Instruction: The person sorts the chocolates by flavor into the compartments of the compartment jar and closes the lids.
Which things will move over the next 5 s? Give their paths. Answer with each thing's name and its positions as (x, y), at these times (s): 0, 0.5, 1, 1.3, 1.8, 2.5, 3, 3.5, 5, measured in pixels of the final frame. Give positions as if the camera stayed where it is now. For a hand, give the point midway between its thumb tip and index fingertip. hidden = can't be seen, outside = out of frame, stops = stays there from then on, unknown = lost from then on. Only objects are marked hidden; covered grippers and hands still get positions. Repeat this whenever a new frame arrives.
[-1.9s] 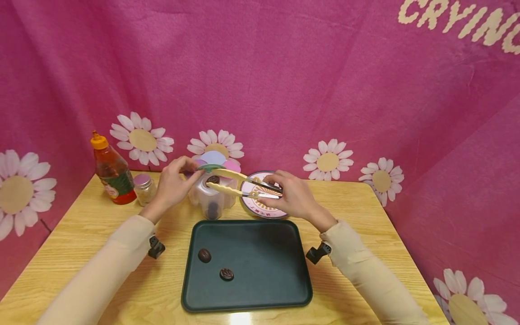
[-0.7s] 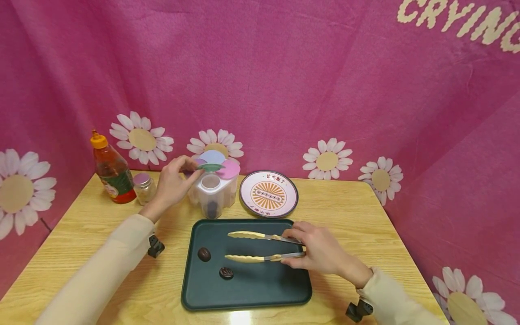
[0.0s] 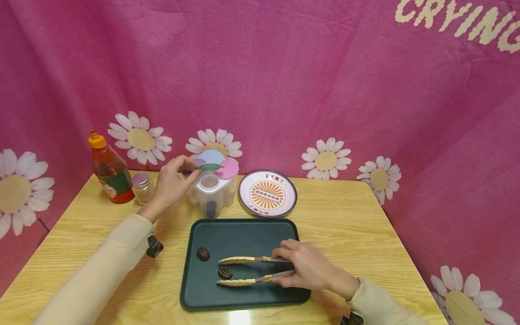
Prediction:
yellow-tipped metal tongs: (258, 270) (260, 268) (257, 230) (252, 208) (245, 185) (248, 190) (250, 221) (242, 248) (252, 216)
dark ridged chocolate: (225, 272) (226, 269) (222, 228) (217, 202) (212, 177) hidden hidden hidden hidden
dark oval chocolate: (203, 254) (203, 254) (203, 254) (203, 254) (203, 254) (203, 254) (203, 254) (203, 254) (215, 210)
right hand: (275, 265) (276, 263) (277, 232) (271, 210) (263, 189) (267, 194) (269, 222) (259, 245) (271, 218)

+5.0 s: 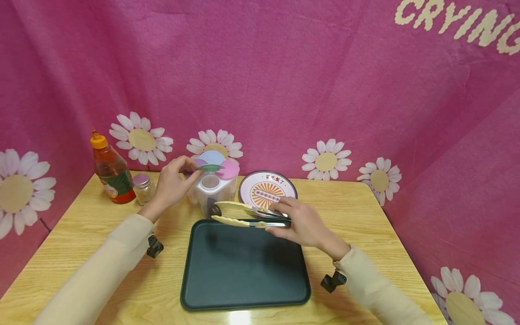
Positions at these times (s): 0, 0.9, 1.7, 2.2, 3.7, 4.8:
yellow-tipped metal tongs: (253, 217) (246, 185) (271, 195) (297, 200) (338, 224) (336, 226)
dark oval chocolate: (215, 210) (212, 177) hidden hidden hidden hidden
right hand: (271, 218) (266, 190) (287, 199) (309, 206) (343, 225) (330, 216)

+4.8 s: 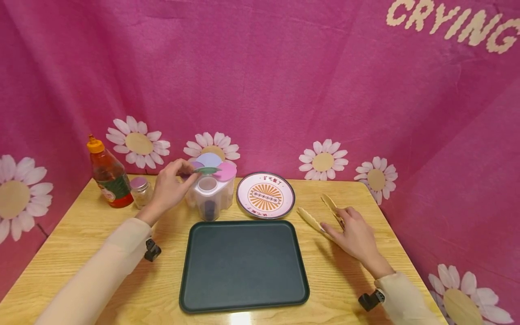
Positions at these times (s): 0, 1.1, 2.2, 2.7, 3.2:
green jar lid flap: (207, 170) (207, 171) (206, 175) (206, 180) (205, 183)
left hand: (202, 172) (202, 172) (202, 175) (205, 186) (206, 189)
right hand: (328, 215) (245, 182) (219, 174) (218, 186) (218, 190)

